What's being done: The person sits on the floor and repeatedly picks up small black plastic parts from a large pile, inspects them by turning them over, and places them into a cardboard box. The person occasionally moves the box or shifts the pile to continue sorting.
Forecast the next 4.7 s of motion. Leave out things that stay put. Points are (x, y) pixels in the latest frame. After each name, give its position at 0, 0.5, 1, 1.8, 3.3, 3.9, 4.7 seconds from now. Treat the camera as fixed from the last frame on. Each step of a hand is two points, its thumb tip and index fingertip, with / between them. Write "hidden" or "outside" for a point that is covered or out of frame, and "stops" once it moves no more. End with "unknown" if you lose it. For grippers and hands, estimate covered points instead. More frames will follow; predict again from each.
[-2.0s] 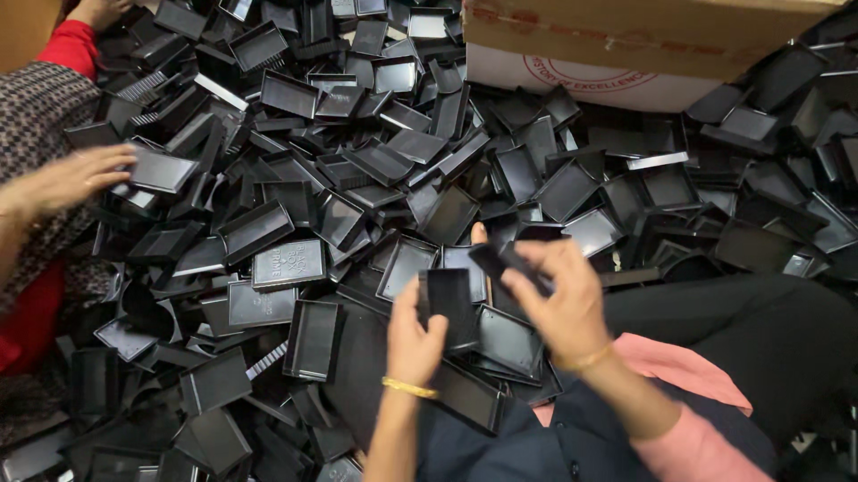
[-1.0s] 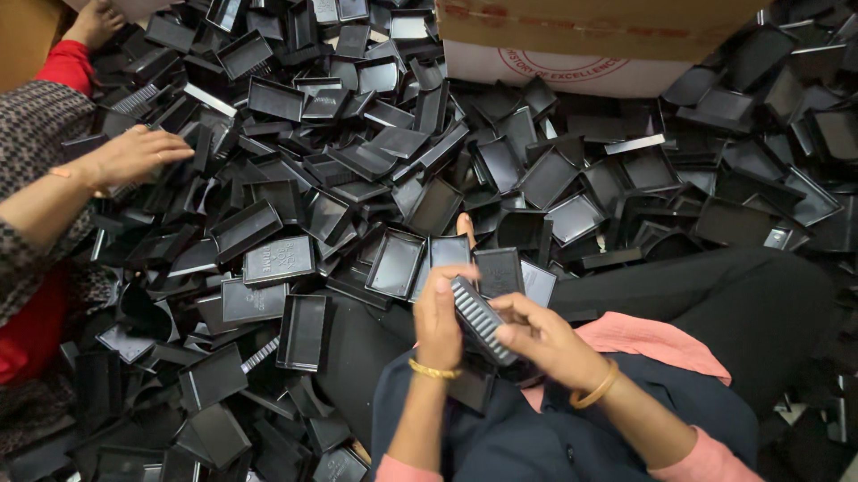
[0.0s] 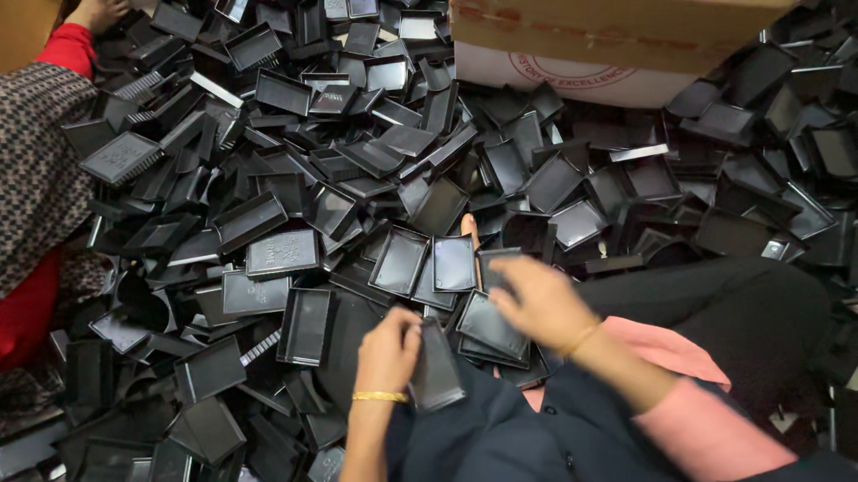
black plastic case tray: (433, 366) (467, 316) (468, 313) (454, 335) hidden hidden hidden
black plastic case lid: (493, 325) (490, 324) (488, 322) (458, 330) hidden hidden hidden
black plastic case lid: hidden hidden hidden hidden (497, 305) (497, 299) (485, 326)
left hand: (416, 329)/(414, 323) (454, 300)/(452, 278) (413, 274)/(455, 269) (394, 289)/(423, 304) (453, 279)/(481, 263) (455, 270)/(475, 250) (462, 276)/(445, 296)
right hand: (489, 291)/(490, 260) (484, 346)/(486, 301) (484, 362)/(492, 299) (474, 369)/(485, 339) (491, 333)/(501, 262) (487, 337)/(502, 282) (496, 341)/(502, 324)

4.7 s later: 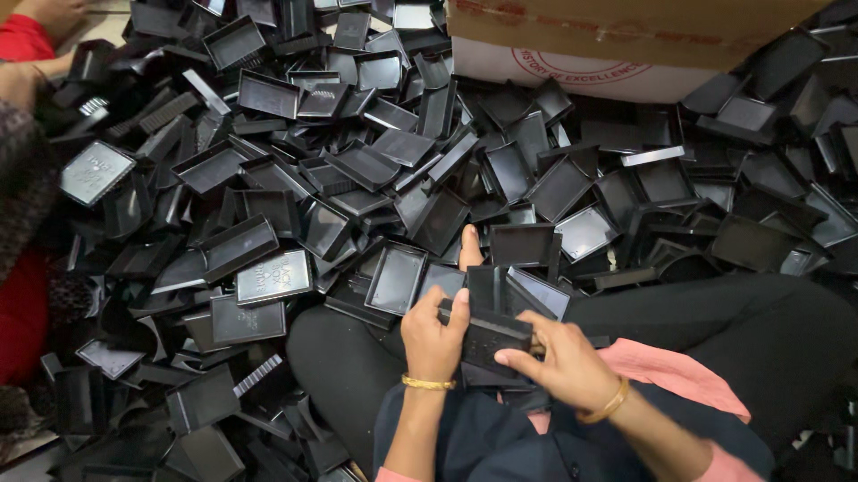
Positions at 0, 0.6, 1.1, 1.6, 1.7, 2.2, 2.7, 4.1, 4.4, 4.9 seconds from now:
black plastic case tray: hidden (444, 300) (455, 305) (489, 292) (491, 293) (461, 305) (487, 311) hidden hidden hidden
black plastic case lid: hidden hidden (512, 298) (590, 262) (591, 261) (571, 268) (512, 305) hidden hidden hidden
black plastic case tray: hidden hidden hidden hidden hidden hidden hidden (490, 260) (484, 275) (487, 289)
black plastic case lid: hidden hidden hidden hidden hidden (541, 291) (541, 291) (541, 291) (548, 294) (510, 286)
left hand: (463, 290)/(446, 309) (433, 283)/(421, 271) (406, 271)/(451, 249) (526, 323)/(538, 302) (535, 323)/(551, 304) (419, 281)/(440, 247) (459, 278)/(490, 248) (498, 271)/(507, 255) (479, 294)/(471, 277) (457, 261)/(483, 233)
right hand: (500, 356)/(506, 336) (506, 231)/(503, 200) (510, 332)/(525, 293) (614, 267)/(592, 248) (607, 279)/(597, 245) (572, 309)/(586, 252) (506, 351)/(521, 289) (560, 194)/(564, 172) (547, 324)/(555, 278) (509, 332)/(525, 270)

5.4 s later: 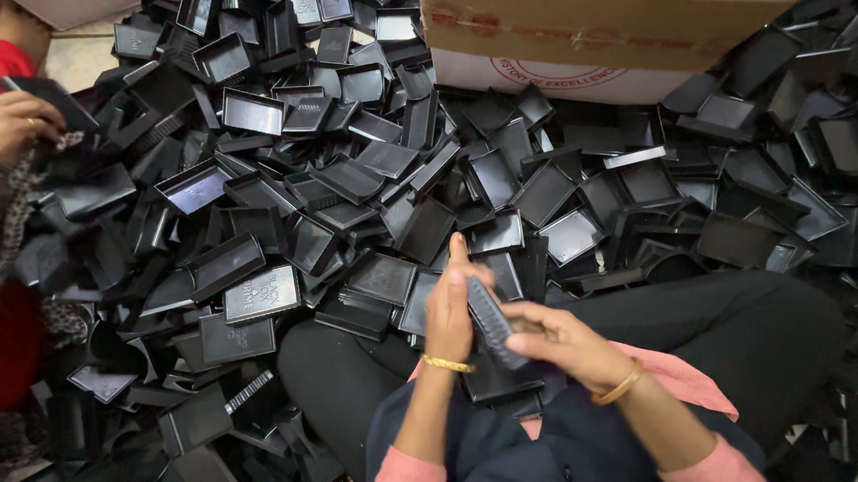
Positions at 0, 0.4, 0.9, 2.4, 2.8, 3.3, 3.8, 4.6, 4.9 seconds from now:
black plastic case tray: (488, 325) (464, 315) hidden hidden hidden hidden hidden hidden hidden
black plastic case lid: (497, 321) (466, 324) hidden hidden hidden hidden hidden hidden hidden
black plastic case lid: (382, 277) (382, 277) (389, 272) (462, 339) (448, 161) hidden hidden hidden hidden
black plastic case tray: hidden hidden hidden (463, 347) (450, 175) hidden hidden hidden hidden
black plastic case tray: hidden hidden hidden hidden hidden (355, 285) (333, 339) (457, 328) (467, 334)
black plastic case lid: hidden hidden hidden hidden hidden hidden (502, 303) (479, 320) (477, 328)
left hand: (454, 271)/(486, 279) (414, 270)/(431, 284) (404, 242)/(411, 233) (404, 295)/(422, 310) (372, 249)/(352, 208) (381, 300)/(368, 258) (314, 335)/(299, 292) (414, 292)/(454, 281) (423, 291)/(460, 281)
right hand: (505, 343)/(488, 315) (487, 340)/(502, 320) (503, 384)/(485, 342) (473, 369)/(485, 336) (473, 179)/(500, 170) (426, 343)/(427, 268) (493, 305)/(492, 258) (487, 354)/(496, 300) (484, 369)/(479, 318)

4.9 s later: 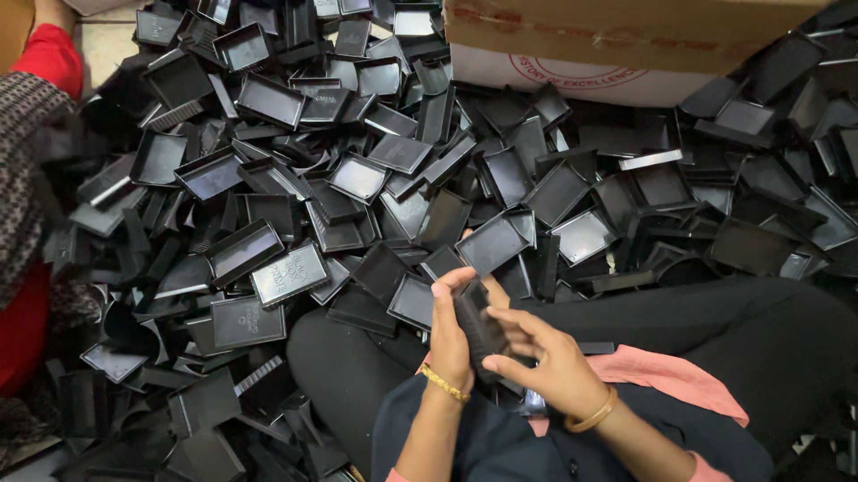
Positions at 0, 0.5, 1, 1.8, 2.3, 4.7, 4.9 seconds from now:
black plastic case lid: (487, 325) (471, 338) hidden hidden hidden hidden hidden
black plastic case tray: (381, 272) (381, 272) (385, 271) (396, 315) (395, 312) hidden hidden
black plastic case lid: hidden hidden hidden (448, 266) (446, 246) hidden hidden
left hand: (433, 286)/(471, 278) (416, 285)/(429, 301) (371, 270)/(352, 249) (336, 288)/(380, 260) (339, 281)/(381, 259) (335, 183)/(293, 170) (337, 205)/(322, 194)
right hand: (493, 366)/(489, 316) (483, 357)/(505, 336) (458, 253)/(465, 221) (430, 296)/(462, 296) (428, 265)/(454, 262) outside (541, 194)/(529, 163)

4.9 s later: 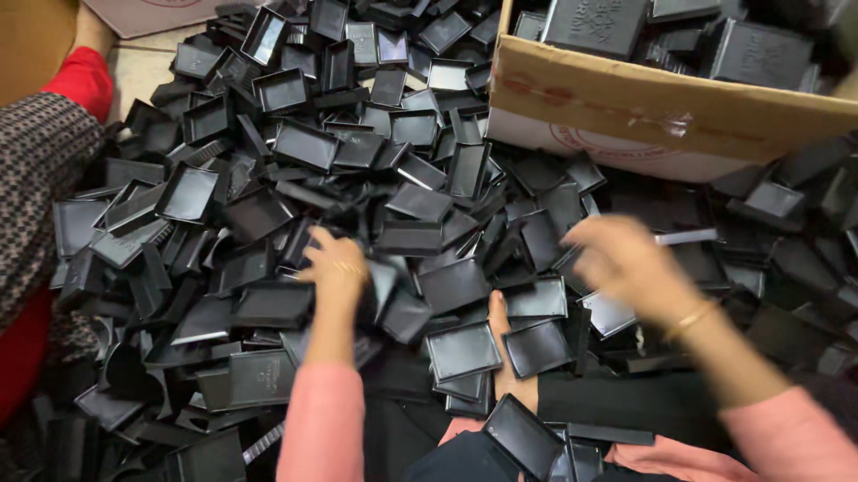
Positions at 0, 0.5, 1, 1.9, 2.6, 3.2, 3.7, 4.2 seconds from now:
black plastic case lid: hidden (554, 341) (533, 368) (506, 376) hidden hidden hidden hidden
black plastic case tray: hidden hidden hidden hidden (413, 281) (474, 363) (432, 377) (517, 372)
black plastic case lid: hidden hidden hidden hidden hidden (613, 308) (612, 304) (539, 377)
left hand: (361, 250)/(345, 236) (476, 338)/(469, 329) (467, 329)/(494, 305) (455, 316)/(465, 335) (440, 287)/(426, 244) (440, 334)/(454, 322) (391, 351)/(421, 337) (494, 327)/(528, 322)
right hand: (577, 260)/(566, 228) (570, 321)/(563, 299) (522, 398)/(544, 351) (514, 398)/(524, 363) (468, 393)/(476, 334) (532, 373)/(517, 374) (568, 320)/(571, 310) (542, 394)/(557, 338)

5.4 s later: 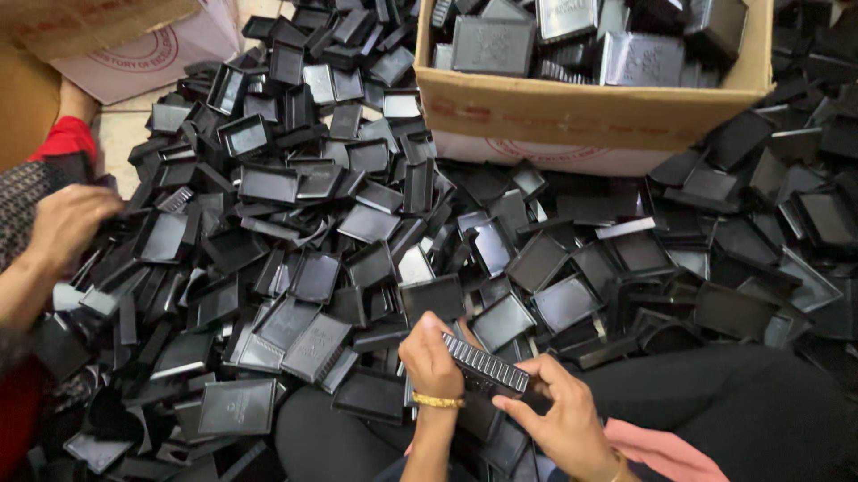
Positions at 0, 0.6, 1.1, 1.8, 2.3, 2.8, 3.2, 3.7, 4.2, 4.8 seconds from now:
cardboard box with red stamp: (590, 83) (599, 33) (602, 46) (98, 211) (40, 291) (71, 287) stops
black plastic case tray: (483, 368) (585, 74) hidden hidden hidden hidden hidden hidden hidden hidden
black plastic case lid: (485, 363) (585, 68) hidden hidden hidden hidden hidden hidden hidden hidden
black plastic case tray: hidden hidden hidden hidden hidden hidden (349, 343) (374, 418) (456, 428) (467, 430)
black plastic case lid: hidden hidden hidden hidden hidden hidden hidden (485, 397) (483, 410) (483, 426)
left hand: (427, 317)/(444, 336) (444, 65)/(399, 56) (416, 100)/(409, 37) outside outside (353, 321)/(312, 300) (379, 334)/(345, 306) (348, 393)/(369, 363) (413, 385)/(447, 364) (432, 388)/(459, 377)
right hand: (496, 399)/(512, 371) outside unknown

